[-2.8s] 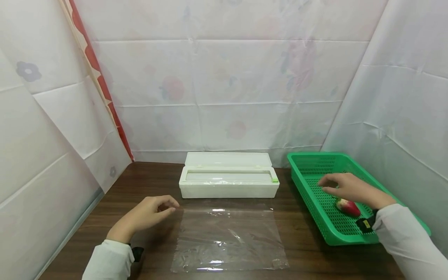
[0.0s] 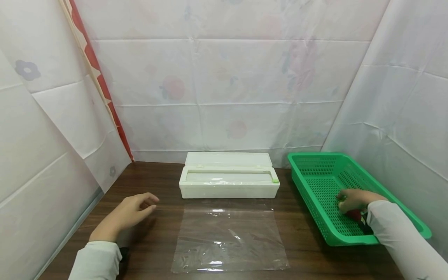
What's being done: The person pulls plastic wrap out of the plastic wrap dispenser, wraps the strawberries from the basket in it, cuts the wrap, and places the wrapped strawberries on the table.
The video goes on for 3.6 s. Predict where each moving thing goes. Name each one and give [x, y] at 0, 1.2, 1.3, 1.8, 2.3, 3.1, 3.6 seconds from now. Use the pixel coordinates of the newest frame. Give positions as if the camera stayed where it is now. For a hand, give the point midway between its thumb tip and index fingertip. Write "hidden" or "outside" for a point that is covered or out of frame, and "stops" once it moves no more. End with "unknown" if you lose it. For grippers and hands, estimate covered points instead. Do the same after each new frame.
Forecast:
red strawberry: [350, 210] [349, 209] [348, 208] [347, 203] [345, 197] [340, 186] [332, 184]
left hand: [151, 206] [147, 204] [147, 204] [152, 204] [155, 205] [163, 204] [165, 205]
right hand: [333, 205] [330, 203] [330, 202] [330, 195] [330, 188] [323, 178] [316, 176]

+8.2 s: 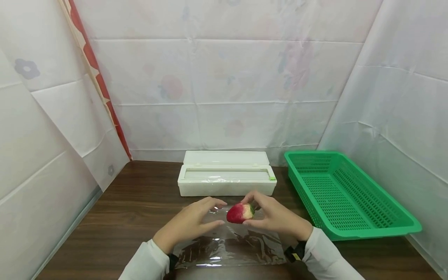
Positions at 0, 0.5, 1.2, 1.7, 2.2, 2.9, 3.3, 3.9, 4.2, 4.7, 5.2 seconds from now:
red strawberry: [239, 213] [235, 214] [233, 226] [233, 237] [231, 243] stops
left hand: [219, 215] [223, 218] [224, 228] [223, 240] [221, 245] [220, 248] [219, 248] [212, 233] [202, 244] [203, 263] [202, 267]
right hand: [237, 216] [232, 217] [233, 228] [232, 239] [230, 244] [228, 246] [227, 246] [237, 240] [245, 243] [253, 262] [254, 266]

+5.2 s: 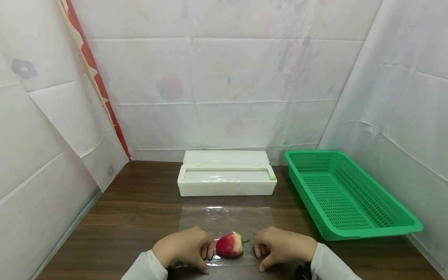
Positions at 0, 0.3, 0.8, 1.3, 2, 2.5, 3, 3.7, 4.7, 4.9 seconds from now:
red strawberry: [230, 245] [230, 245] [230, 245] [230, 245] [230, 241] [230, 240] [230, 232] [230, 232] [231, 227] [231, 226]
clear plastic wrap sheet: [228, 229] [228, 229] [229, 230] [230, 229] [230, 224] [229, 219] [229, 216] [230, 215] [231, 211] [230, 210]
left hand: [201, 268] [199, 267] [201, 260] [205, 253] [210, 239] [210, 236] [206, 231] [205, 224] [223, 227] [224, 226]
right hand: [254, 266] [255, 266] [257, 260] [249, 250] [244, 241] [244, 233] [242, 227] [241, 226] [247, 220] [240, 223]

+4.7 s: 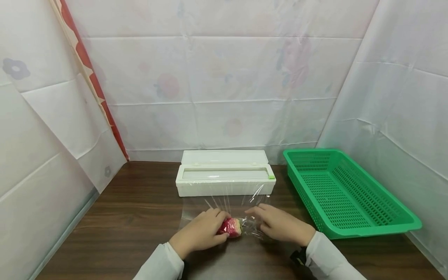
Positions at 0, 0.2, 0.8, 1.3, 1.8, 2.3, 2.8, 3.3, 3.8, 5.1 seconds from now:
red strawberry: [230, 227] [230, 226] [227, 225] [227, 224] [227, 221] [226, 219] [226, 214] [226, 211] [226, 209] [227, 204]
clear plastic wrap sheet: [230, 212] [229, 210] [227, 208] [227, 207] [227, 207] [226, 206] [226, 203] stops
left hand: [223, 228] [223, 226] [222, 225] [218, 224] [214, 220] [208, 222] [216, 214] [220, 213] [220, 210] [221, 201]
right hand: [247, 220] [239, 223] [224, 231] [224, 226] [224, 224] [224, 221] [224, 215] [225, 213] [224, 209] [229, 199]

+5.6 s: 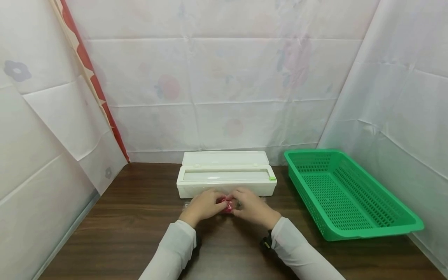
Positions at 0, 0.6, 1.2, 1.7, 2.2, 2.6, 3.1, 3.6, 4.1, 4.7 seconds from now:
clear plastic wrap sheet: [227, 201] [226, 201] [221, 204] [218, 204] [217, 205] [218, 205] [218, 206] [222, 205] stops
left hand: [221, 202] [221, 204] [211, 205] [196, 204] [174, 195] [175, 174] stops
right hand: [223, 206] [223, 206] [223, 206] [223, 204] [223, 204] [223, 203] [222, 201] [227, 192] [247, 176] [264, 177]

